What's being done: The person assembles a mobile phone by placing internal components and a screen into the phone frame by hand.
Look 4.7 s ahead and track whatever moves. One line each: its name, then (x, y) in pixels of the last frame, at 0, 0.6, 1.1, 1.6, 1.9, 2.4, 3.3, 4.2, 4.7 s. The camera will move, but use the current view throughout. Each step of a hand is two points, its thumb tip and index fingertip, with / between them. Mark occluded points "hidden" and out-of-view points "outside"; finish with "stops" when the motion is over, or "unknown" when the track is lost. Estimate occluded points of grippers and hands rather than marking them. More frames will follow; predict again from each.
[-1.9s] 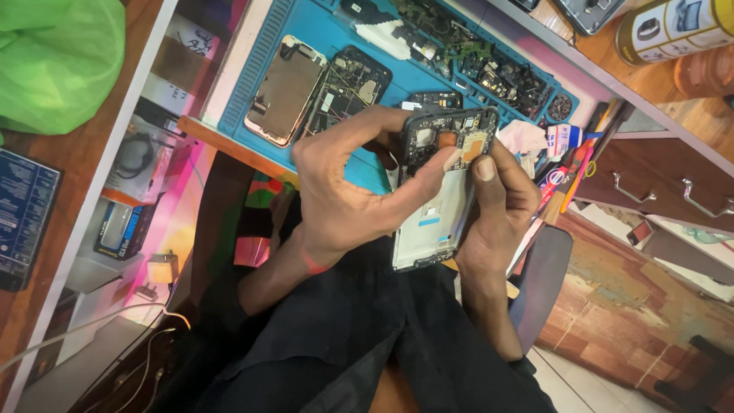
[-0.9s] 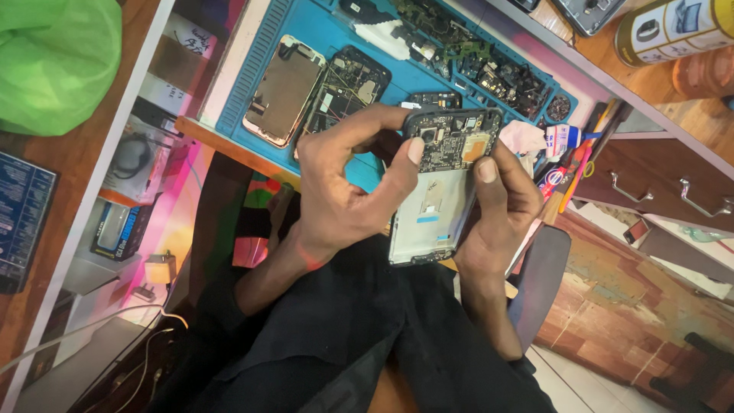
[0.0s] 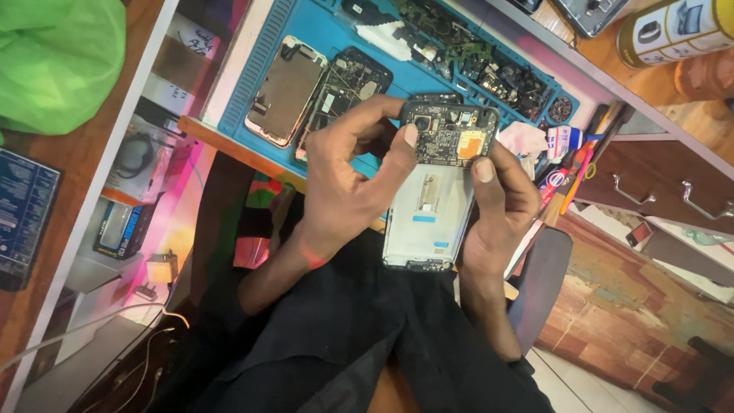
phone frame with circuit board: (436, 186) (443, 190) (444, 189) (439, 192) (435, 196) (436, 198) (438, 201) (439, 183) (421, 167)
left hand: (416, 132)/(422, 119) (421, 134)/(424, 129) (425, 141)/(426, 132) (420, 139)/(426, 133) (417, 137)/(421, 134) (416, 142)/(422, 139) (417, 145)/(406, 163) (415, 128)/(412, 152) (405, 124)/(393, 123)
right hand: (485, 164)/(483, 138) (493, 163)/(484, 138) (490, 162)/(476, 139) (488, 174)/(479, 145) (482, 184)/(480, 150) (489, 179)/(475, 151) (485, 177)/(473, 155) (474, 161)/(520, 97) (436, 190)/(429, 158)

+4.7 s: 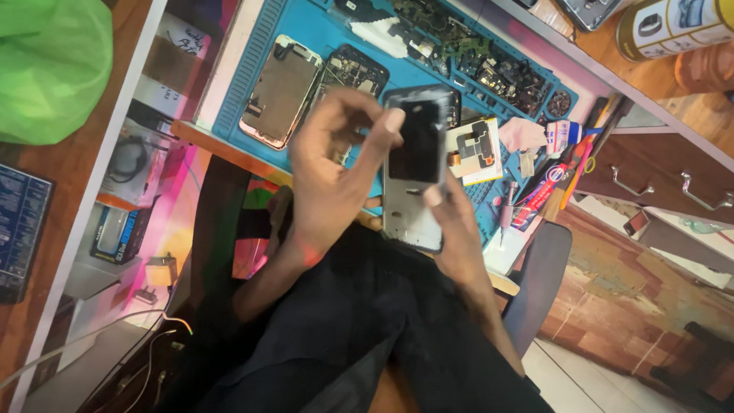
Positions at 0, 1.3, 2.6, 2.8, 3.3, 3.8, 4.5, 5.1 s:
phone frame with circuit board: (415, 166) (311, 131) (327, 120) (330, 120) (335, 121) (339, 123) (339, 103) (323, 94)
cracked phone screen with silver back: (461, 149) (417, 163) (505, 157) (496, 159) (473, 176) (481, 190) (386, 159) (374, 160)
left hand: (397, 124)/(385, 123) (255, 84)/(309, 66) (292, 80)/(317, 53) (297, 80)/(330, 56) (310, 81)/(330, 46) (314, 81)/(336, 48) (380, 121)/(391, 128) (359, 106)/(386, 117)
right hand: (431, 188)/(423, 156) (442, 189)/(429, 137) (570, 186)/(447, 150) (562, 180)/(434, 162) (538, 198)/(408, 175) (543, 223)/(413, 180) (393, 186)/(412, 127) (407, 176)/(398, 140)

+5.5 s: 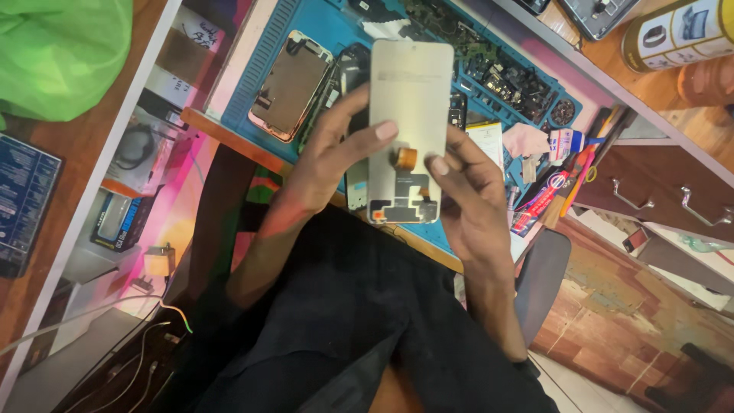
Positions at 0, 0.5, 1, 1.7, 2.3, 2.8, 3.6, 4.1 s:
phone frame with circuit board: (357, 132) (364, 121) (356, 100) (368, 103) (369, 99) (373, 87) (346, 58) (352, 50)
cracked phone screen with silver back: (407, 132) (418, 121) (416, 125) (436, 116) (439, 116) (442, 118) (432, 130) (423, 134)
left hand: (384, 129)/(395, 88) (414, 147)/(401, 83) (415, 123)/(387, 55) (425, 132)/(403, 66) (431, 139)/(404, 63) (426, 138)/(404, 49) (420, 100)/(408, 50) (406, 107)/(425, 45)
right hand: (435, 164)/(430, 125) (437, 166)/(439, 114) (435, 170)/(436, 117) (452, 162)/(456, 113) (450, 164)/(453, 117) (453, 164)/(459, 118) (448, 174)/(450, 124) (445, 180)/(446, 128)

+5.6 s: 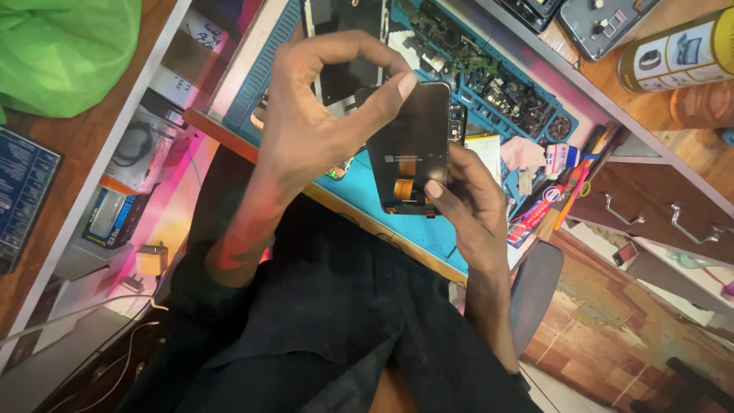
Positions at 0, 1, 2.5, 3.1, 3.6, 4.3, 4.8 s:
phone frame with circuit board: (347, 63) (334, 74) (361, 113) (349, 108) (350, 108) (386, 140) (402, 150)
cracked phone screen with silver back: (411, 149) (428, 149) (495, 121) (437, 144) (401, 155) (421, 126) (421, 126)
left hand: (407, 81)/(398, 81) (393, 79)/(397, 58) (401, 101)/(410, 100) (388, 93)/(396, 93) (388, 93)/(397, 88) (352, 80)/(389, 36) (350, 73)/(430, 68)
right hand: (430, 188)/(434, 147) (449, 187)/(445, 140) (509, 168)/(458, 132) (446, 174)/(439, 162) (412, 176)/(406, 170) (439, 165)/(440, 163) (482, 166)/(497, 146)

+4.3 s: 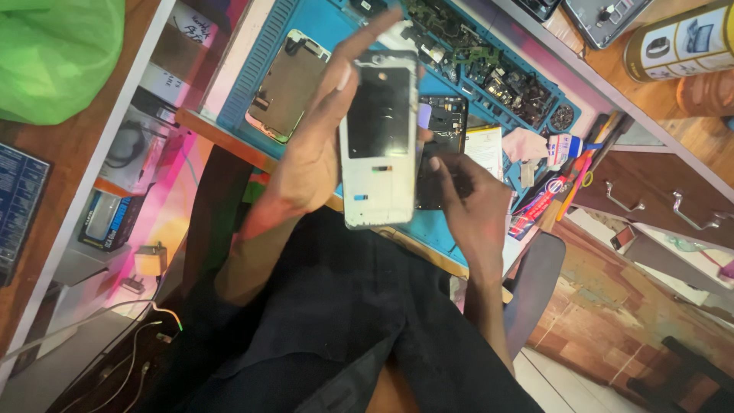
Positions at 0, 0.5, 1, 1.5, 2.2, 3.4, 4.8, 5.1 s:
phone frame with circuit board: (380, 140) (397, 150) (421, 180) (433, 186) (411, 153) (390, 156) (449, 171) (458, 187)
left hand: (342, 79)/(381, 30) (340, 70)/(424, 63) (382, 89)/(465, 100) (436, 142)/(490, 122) (367, 73)/(448, 61) (357, 80)/(422, 71) (377, 117)/(478, 97) (416, 127)/(508, 111)
right hand: (435, 162)/(436, 159) (479, 163)/(495, 142) (496, 153)/(487, 149) (496, 136)/(508, 135) (614, 204)/(594, 198) (478, 141)/(491, 127) (493, 160)/(523, 140) (491, 162)/(517, 146)

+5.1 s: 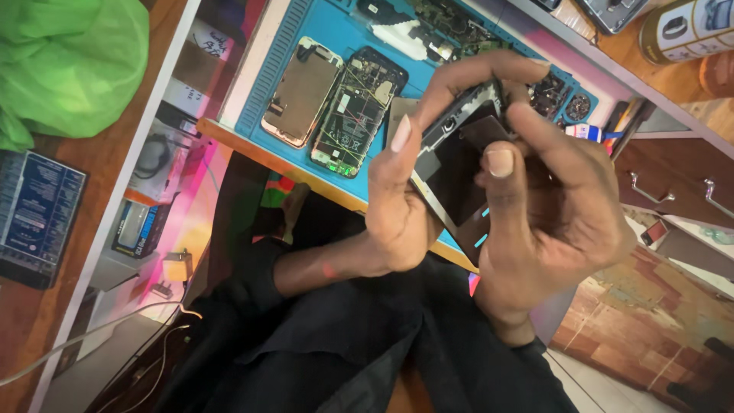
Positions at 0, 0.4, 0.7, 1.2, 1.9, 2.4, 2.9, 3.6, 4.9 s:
phone frame with circuit board: (461, 172) (465, 181) (456, 183) (455, 179) (455, 174) (450, 176) (447, 178) (457, 185) (441, 179)
small dark scraper blade: (485, 135) (491, 144) (479, 143) (479, 146) (455, 146) (460, 139) (449, 141) (469, 116) (426, 136)
left hand: (414, 112)/(510, 95) (426, 132)/(521, 111) (425, 132)/(518, 109) (424, 128)/(517, 110) (414, 135)/(499, 111) (405, 135)/(498, 99) (405, 133)/(494, 104) (381, 95)/(483, 103) (374, 116)/(469, 126)
right hand: (495, 147)/(522, 129) (504, 161)/(521, 143) (489, 153)/(508, 144) (473, 150)/(494, 146) (449, 146)/(471, 127) (453, 142)/(475, 131) (446, 145)/(466, 126) (467, 134)/(489, 101) (430, 144)/(446, 125)

